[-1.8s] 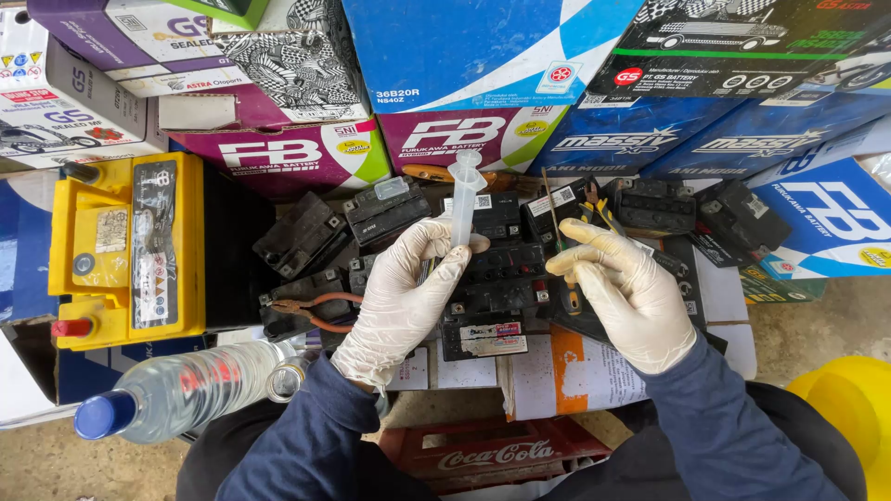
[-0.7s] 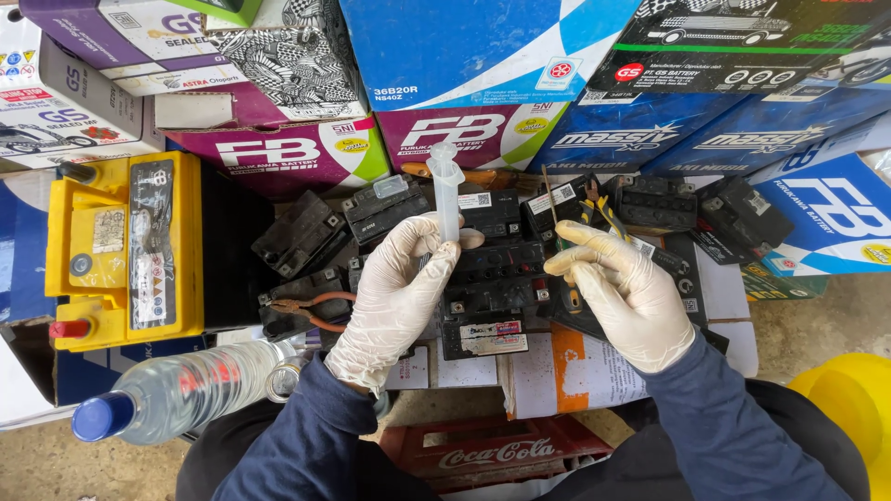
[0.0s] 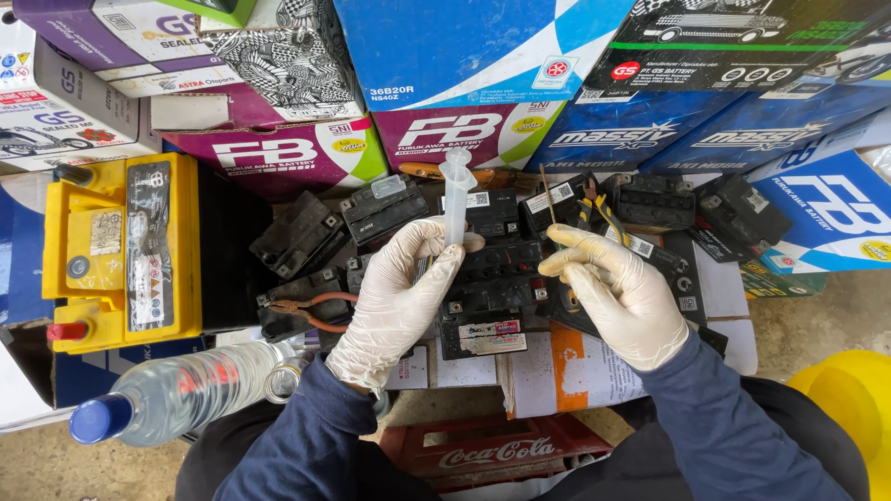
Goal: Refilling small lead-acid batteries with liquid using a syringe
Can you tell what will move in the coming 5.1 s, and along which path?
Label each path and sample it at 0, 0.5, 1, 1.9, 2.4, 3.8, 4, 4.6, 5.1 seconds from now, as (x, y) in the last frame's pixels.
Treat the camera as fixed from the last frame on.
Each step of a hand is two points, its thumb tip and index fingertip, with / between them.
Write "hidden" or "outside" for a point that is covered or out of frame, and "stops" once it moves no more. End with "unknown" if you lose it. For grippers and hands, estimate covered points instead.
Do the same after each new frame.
clear plastic syringe: (455, 209) (458, 214) (447, 214) (464, 237) (482, 247) (442, 232) (440, 231) (448, 226) (457, 232)
left hand: (457, 251)/(467, 237) (466, 252)/(471, 236) (460, 249)/(465, 235) (471, 268)/(474, 256) (475, 279)/(472, 261) (438, 209)/(442, 238) (439, 206)/(448, 230) (442, 205)/(443, 236) (450, 215)/(479, 191)
right hand: (570, 272)/(552, 234) (563, 274)/(549, 242) (560, 275)/(546, 243) (559, 271)/(543, 239) (562, 268)/(547, 223) (442, 206)/(414, 189) (443, 208)/(423, 197) (448, 196)/(428, 179) (459, 206)/(446, 189)

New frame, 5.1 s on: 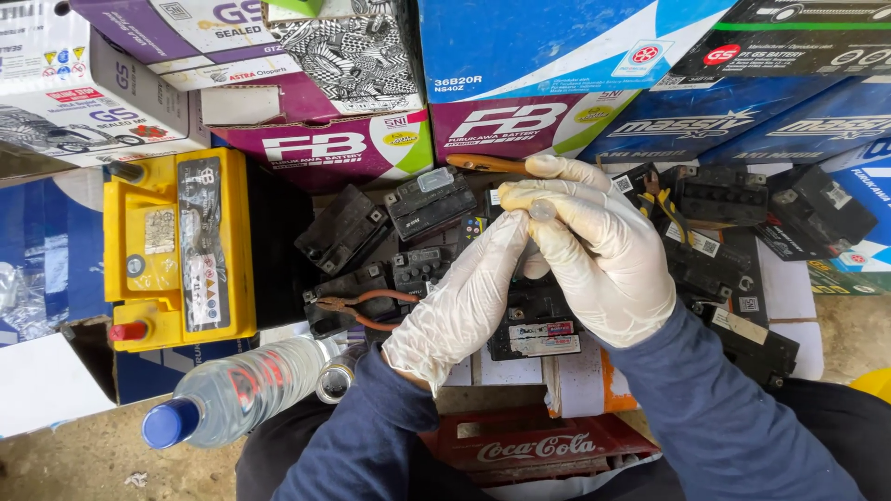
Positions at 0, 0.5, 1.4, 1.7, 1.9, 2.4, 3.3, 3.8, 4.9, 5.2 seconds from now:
clear plastic syringe: (528, 246) (531, 241) (535, 239) (541, 245) (546, 247) (551, 241) stops
left hand: (519, 226)/(544, 197) (524, 216)/(544, 244) (516, 229)/(537, 197) (530, 234)/(561, 202) (536, 234)/(567, 239) (535, 235)/(563, 200) (540, 224)/(572, 217) (539, 235)/(561, 197) (533, 232)/(544, 186) (535, 227)/(550, 181)
right hand: (539, 223)/(520, 201) (537, 209)/(516, 190) (546, 198)/(522, 188) (561, 211)/(526, 207) (569, 217)/(531, 209) (574, 209)/(544, 195) (575, 198)/(541, 198) (583, 210)/(545, 207) (572, 194)/(540, 198) (571, 199)/(541, 197)

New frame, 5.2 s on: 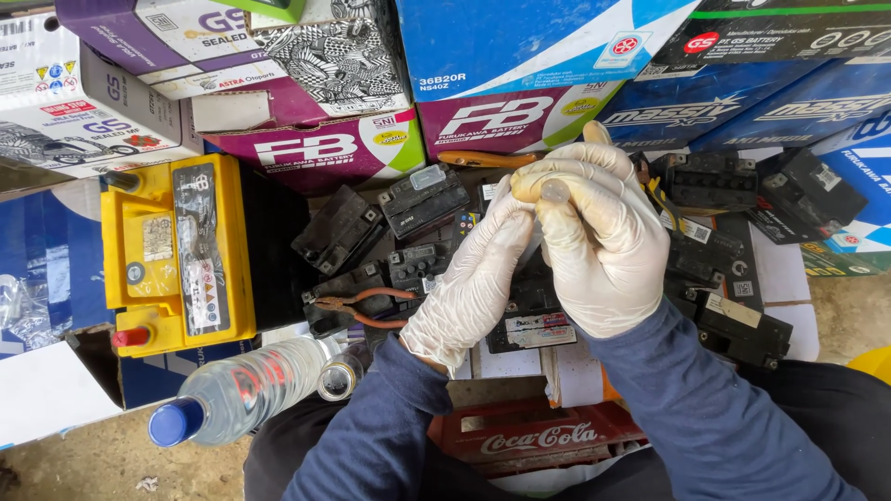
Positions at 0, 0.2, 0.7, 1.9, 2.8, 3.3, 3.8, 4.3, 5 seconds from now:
clear plastic syringe: (536, 234) (533, 232) (550, 218) (543, 215) (577, 230) (664, 367) (510, 491) (391, 485) (383, 489)
left hand: (522, 221)/(535, 175) (521, 221)/(539, 180) (530, 219)/(566, 229) (529, 214)/(557, 225) (553, 229)/(589, 237) (591, 374)/(635, 351) (497, 489)/(505, 465) outside (371, 453)/(397, 429)
right hand: (549, 191)/(523, 191) (548, 188)/(522, 192) (576, 157)/(543, 162) (568, 153)/(545, 150) (604, 197)/(572, 176) (687, 361)/(611, 271) (548, 477)/(477, 423) outside/(415, 454) outside/(390, 499)

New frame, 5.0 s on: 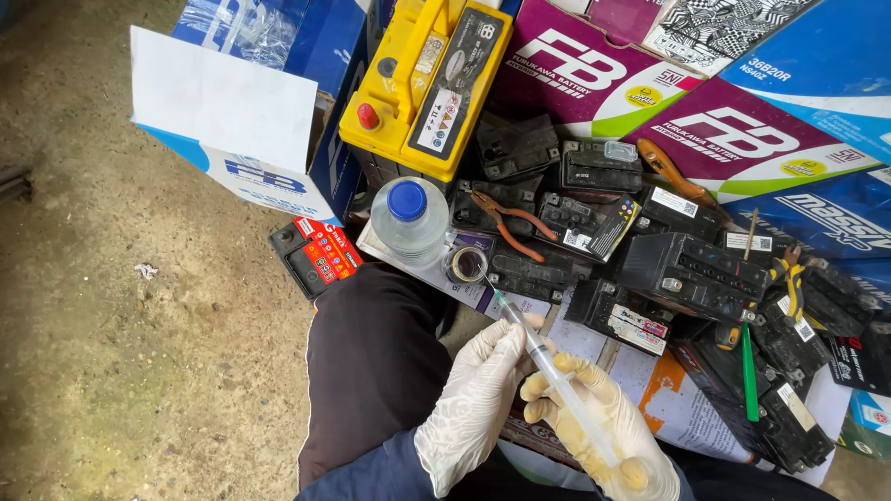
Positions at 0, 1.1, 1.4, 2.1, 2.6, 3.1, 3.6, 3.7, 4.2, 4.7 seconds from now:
clear plastic syringe: (542, 356) (544, 351) (545, 349) (539, 332) (536, 325) (528, 319) (534, 324) (543, 328) (791, 312) outside
left hand: (518, 329)/(541, 324) (507, 313)/(530, 310) (509, 310)/(531, 308) (508, 303)/(529, 298) (507, 299)/(530, 295) (503, 298)/(528, 295) (509, 306)/(534, 298) (522, 308)/(548, 302) (630, 396)/(653, 379) outside
right hand: (644, 477)/(556, 365) (605, 403)/(548, 332) (601, 394)/(550, 333) (580, 368)/(544, 320) (571, 360)/(544, 314) (558, 347)/(547, 320) (526, 351)/(535, 309) (536, 356)/(548, 306) (852, 363)/(835, 316) outside

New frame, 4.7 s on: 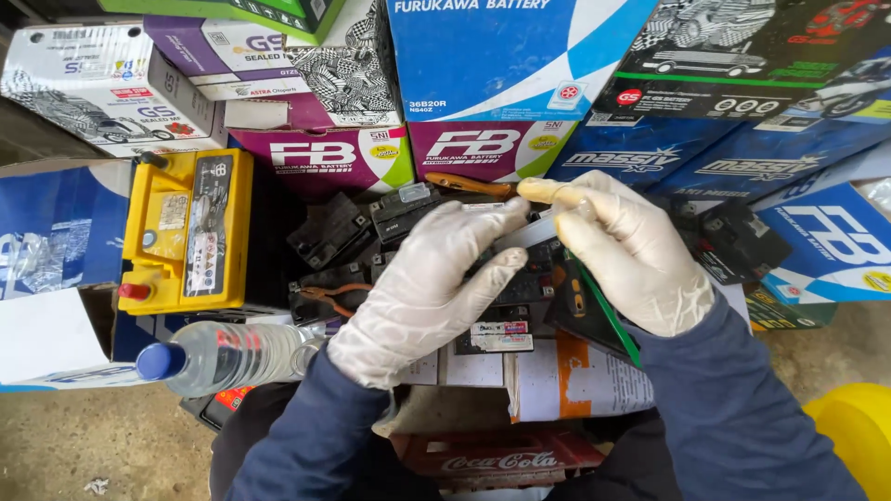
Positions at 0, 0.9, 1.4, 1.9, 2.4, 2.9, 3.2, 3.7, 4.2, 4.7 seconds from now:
clear plastic syringe: (536, 232) (508, 194) (499, 218) (482, 215) (476, 218) (481, 218) (480, 210) stops
left hand: (521, 261)/(526, 207) (505, 221)/(516, 193) (502, 243)/(507, 219) (472, 201)/(499, 207) (475, 198)/(485, 211) (481, 197)/(492, 219) (479, 180)/(481, 227) (481, 180)/(484, 227) (485, 179)/(484, 224) (475, 176)/(483, 218)
right hand: (560, 217)/(527, 188) (525, 180)/(507, 162) (514, 211)/(500, 183) (491, 196)/(474, 179) (486, 194)/(466, 180) (486, 194)/(473, 182) (490, 188)/(473, 174) (488, 179)/(476, 175) (487, 175)/(479, 171) (489, 169)/(481, 162)

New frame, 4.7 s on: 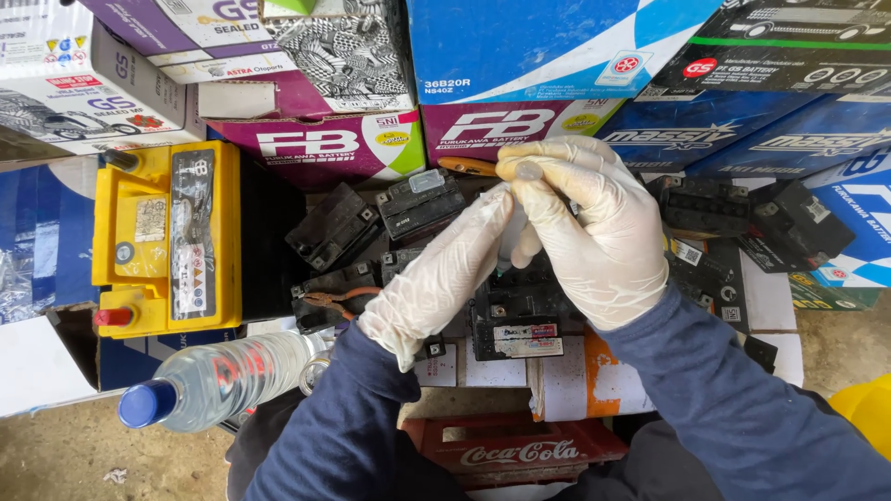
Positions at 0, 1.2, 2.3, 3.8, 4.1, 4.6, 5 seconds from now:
clear plastic syringe: (514, 225) (514, 225) (516, 217) (519, 215) (519, 215) (528, 208) (534, 201)
left hand: (509, 197)/(516, 245) (495, 217)/(505, 179) (497, 210)/(512, 189) (505, 200)/(523, 159) (501, 202)/(515, 162) (515, 203)/(542, 186) (522, 199)/(563, 215)
right hand: (521, 177)/(510, 167) (517, 173)/(508, 167) (525, 155)/(510, 151) (539, 156)/(517, 144) (539, 155)/(518, 144) (551, 136)/(524, 137) (572, 104)/(532, 115)

